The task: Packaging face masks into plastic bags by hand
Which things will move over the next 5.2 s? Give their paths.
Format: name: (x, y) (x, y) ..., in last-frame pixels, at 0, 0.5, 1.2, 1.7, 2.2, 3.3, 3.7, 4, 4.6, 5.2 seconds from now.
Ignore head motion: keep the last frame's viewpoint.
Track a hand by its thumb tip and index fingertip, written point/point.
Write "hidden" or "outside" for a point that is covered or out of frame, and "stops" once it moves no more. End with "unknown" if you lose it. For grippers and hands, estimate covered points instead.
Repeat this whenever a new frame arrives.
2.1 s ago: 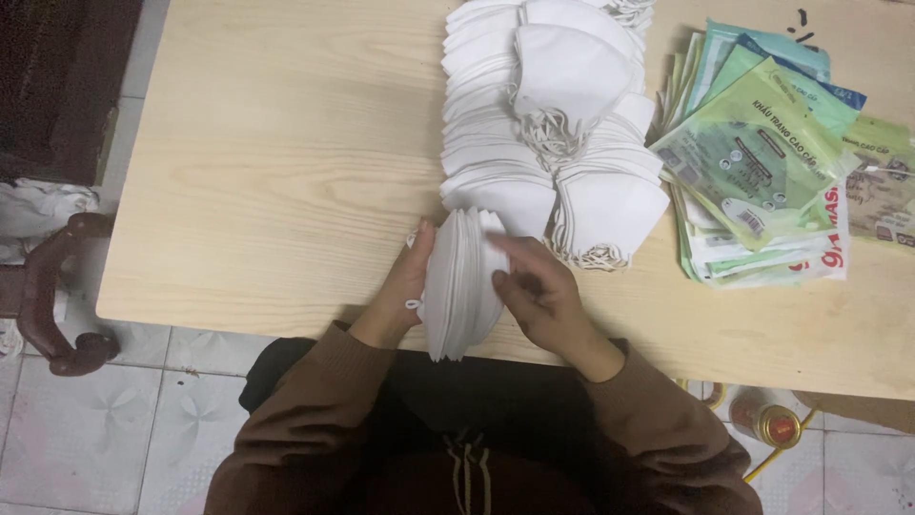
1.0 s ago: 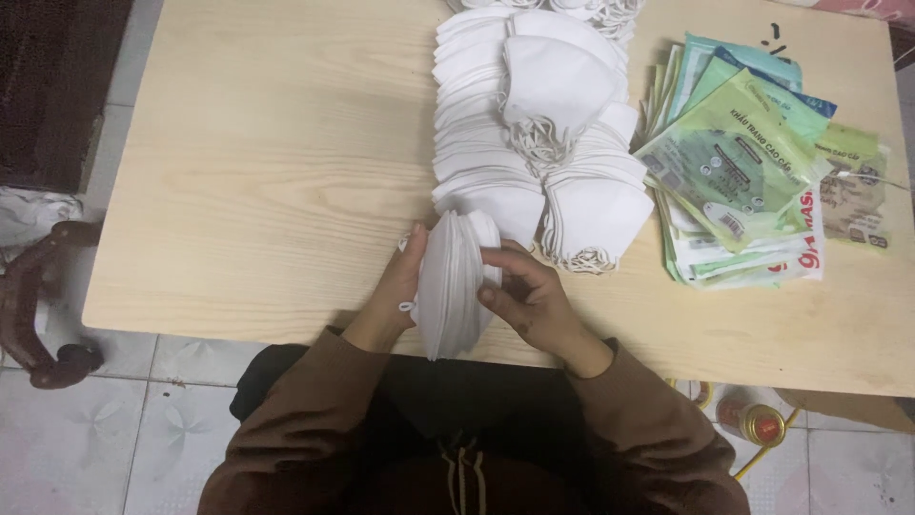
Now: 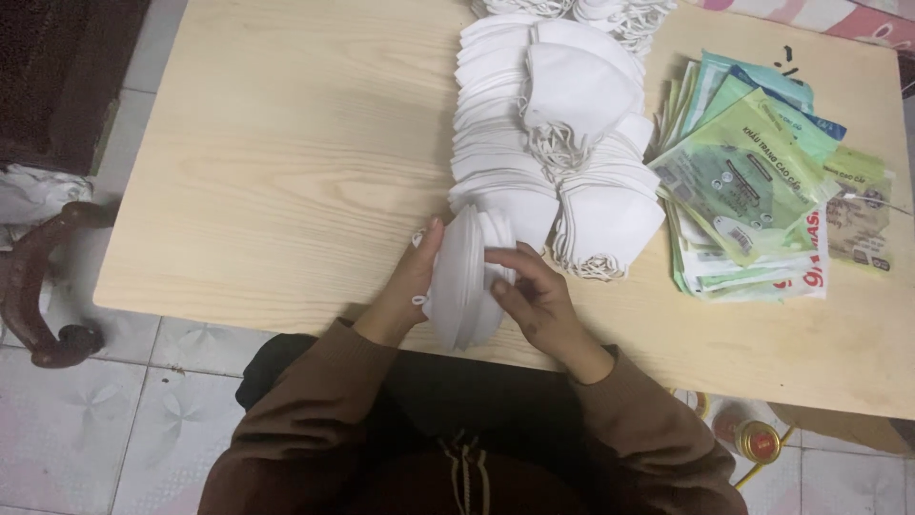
stack of white face masks: (467, 275) (468, 276) (470, 276) (472, 280) (471, 278) (473, 275) (607, 173) (509, 229) (524, 300) (298, 151)
left hand: (443, 213)/(478, 215) (441, 215)/(474, 220) (443, 216)/(473, 223) (443, 221)/(469, 229) (442, 220)/(469, 229) (446, 220)/(460, 233) (462, 225)/(419, 187) (502, 287)/(485, 249) (501, 311)/(516, 286) (339, 183)/(332, 151)
right hand: (497, 283)/(487, 255) (487, 294)/(486, 253) (494, 292)/(493, 254) (500, 283)/(497, 246) (499, 279)/(492, 245) (489, 287)/(519, 212) (618, 210)/(647, 196) (546, 235)/(562, 212) (541, 309)/(537, 267) (743, 250)/(743, 240)

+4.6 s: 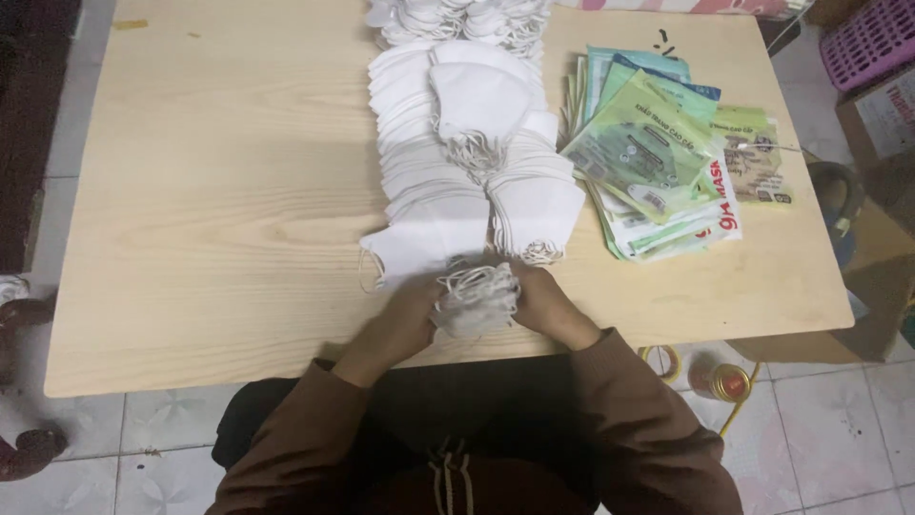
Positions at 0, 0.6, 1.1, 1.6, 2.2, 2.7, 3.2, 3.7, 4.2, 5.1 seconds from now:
stack of white face masks: (476, 296) (228, 199) (72, 229) (85, 244) (411, 273) (353, 276) (331, 274) (339, 263) (335, 255) (256, 332)
light green printed plastic bag: (643, 146) (644, 140) (458, 140) (275, 288) (230, 267) (230, 263) (185, 270) (186, 263) (187, 272) (245, 328)
left hand: (456, 311)/(466, 285) (273, 221)/(262, 193) (147, 252)/(130, 221) (157, 260)/(151, 250) (353, 306)/(338, 276) (311, 298)/(295, 260) (271, 290)/(254, 247) (256, 285)/(219, 239) (276, 284)/(256, 240) (349, 319)/(340, 287)
right hand: (493, 301)/(482, 263) (661, 211)/(660, 202) (450, 209)/(436, 161) (287, 261)/(276, 247) (429, 288)/(422, 246) (355, 284)/(362, 251) (328, 285)/(330, 258) (344, 270)/(344, 244) (316, 275)/(327, 245) (271, 245)/(310, 233)

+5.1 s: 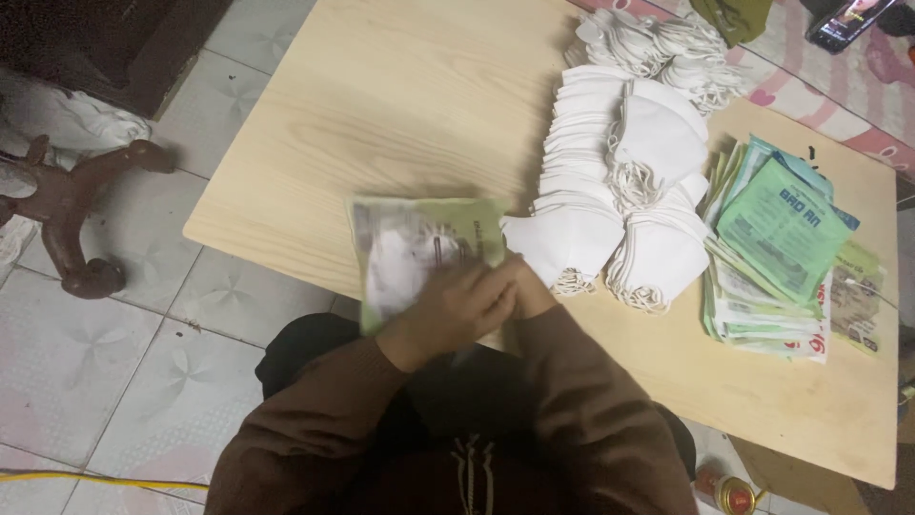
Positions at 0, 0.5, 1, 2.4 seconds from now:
stack of white face masks: (415, 265) (492, 296) (512, 277) (407, 147)
light green printed plastic bag: (426, 257) (511, 275) (536, 244) (415, 120)
left hand: (507, 289)/(520, 257) (471, 246)/(478, 255) (471, 223)/(482, 228) (303, 162)/(254, 142)
right hand: (463, 197)/(477, 200) (512, 275)/(507, 235) (563, 245)/(571, 222) (431, 159)/(450, 144)

